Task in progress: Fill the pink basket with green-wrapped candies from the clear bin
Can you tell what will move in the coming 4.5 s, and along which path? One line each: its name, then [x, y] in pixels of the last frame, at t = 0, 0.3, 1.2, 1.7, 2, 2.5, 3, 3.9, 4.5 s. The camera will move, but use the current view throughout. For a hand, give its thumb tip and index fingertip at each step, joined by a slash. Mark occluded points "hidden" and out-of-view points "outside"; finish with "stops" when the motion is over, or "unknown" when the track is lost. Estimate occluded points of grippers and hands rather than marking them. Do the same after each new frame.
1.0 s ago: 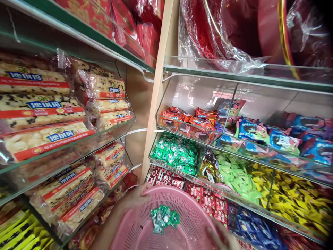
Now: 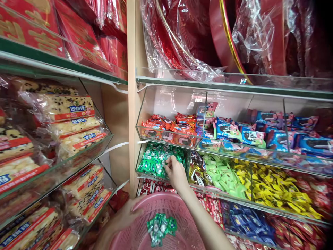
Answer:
pink plastic basket: [160, 236] [159, 234] [160, 243] [158, 236] [159, 234] [159, 236] [161, 238] [160, 234] [159, 234]
green-wrapped candy: [168, 160] [170, 171] [166, 214] hidden hidden hidden hidden hidden hidden
green-wrapped candy: hidden hidden hidden hidden hidden [173, 165] [160, 211] hidden hidden
green-wrapped candy: hidden hidden hidden hidden hidden hidden hidden [176, 165] [165, 171]
right hand: [166, 166]/[166, 163] [170, 169]/[171, 166] [168, 207]/[170, 206] [171, 184]/[168, 184] [178, 171]/[171, 161] [175, 170]/[171, 157] [168, 216]/[161, 204] [178, 169]/[177, 171] [171, 173]/[169, 175]

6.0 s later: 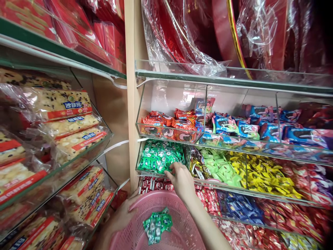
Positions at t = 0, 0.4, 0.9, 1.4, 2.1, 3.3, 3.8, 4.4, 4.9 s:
green-wrapped candy: hidden [171, 168] [171, 166] [160, 198] [158, 205] hidden hidden hidden hidden
green-wrapped candy: hidden hidden hidden hidden hidden [170, 165] [172, 167] [158, 210] hidden
right hand: [168, 170]/[170, 170] [173, 168]/[172, 172] [177, 165]/[174, 168] [163, 191]/[165, 199] [162, 199]/[163, 203] [172, 167]/[171, 170] [176, 166]/[174, 170] [161, 206]/[162, 206] [167, 203]/[164, 200]

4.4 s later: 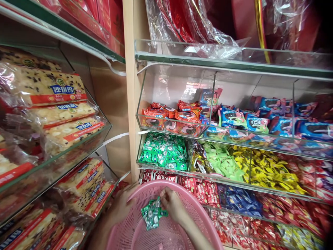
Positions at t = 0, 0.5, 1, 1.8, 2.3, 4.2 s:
green-wrapped candy: hidden hidden hidden [172, 148] [157, 184] [173, 222]
right hand: [162, 198]/[162, 198] [168, 195]/[165, 193] [168, 159]/[166, 154] [173, 149]/[170, 148] [163, 182]/[161, 186] [176, 226]/[174, 218]

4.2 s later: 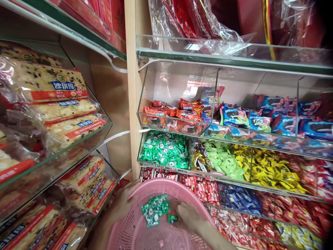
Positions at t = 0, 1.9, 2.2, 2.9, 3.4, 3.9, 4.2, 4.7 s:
green-wrapped candy: hidden [154, 159] [160, 158] [158, 196] [161, 200] hidden hidden hidden
right hand: [176, 222]/[174, 215] [154, 162]/[153, 164] [163, 156]/[162, 159] [161, 195]/[163, 197] [165, 196]/[166, 199] [166, 161]/[162, 159] [170, 155]/[164, 147] [168, 153]/[164, 149]

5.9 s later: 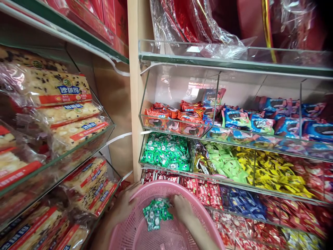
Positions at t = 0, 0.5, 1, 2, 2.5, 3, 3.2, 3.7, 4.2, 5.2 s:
green-wrapped candy: hidden hidden hidden [170, 156] [155, 190] [161, 196] [161, 198] [160, 199] hidden hidden
right hand: [174, 208]/[172, 204] [173, 208]/[170, 205] [167, 198]/[166, 196] [165, 153]/[164, 157] [160, 191]/[159, 193] [167, 196]/[166, 195] [166, 199]/[165, 196] [164, 195]/[164, 198] [159, 170]/[156, 171] [157, 159]/[157, 163]

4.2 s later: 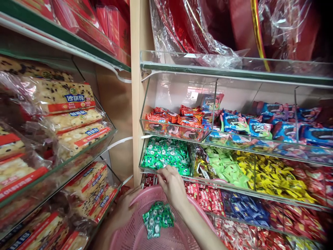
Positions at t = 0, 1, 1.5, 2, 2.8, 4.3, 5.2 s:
green-wrapped candy: hidden [158, 164] [159, 174] [161, 206] hidden hidden hidden
right hand: [160, 174]/[156, 176] [158, 163]/[158, 167] [165, 173]/[163, 179] [166, 201]/[168, 207] [164, 176]/[162, 180] [171, 204]/[170, 200] [168, 174]/[166, 177]

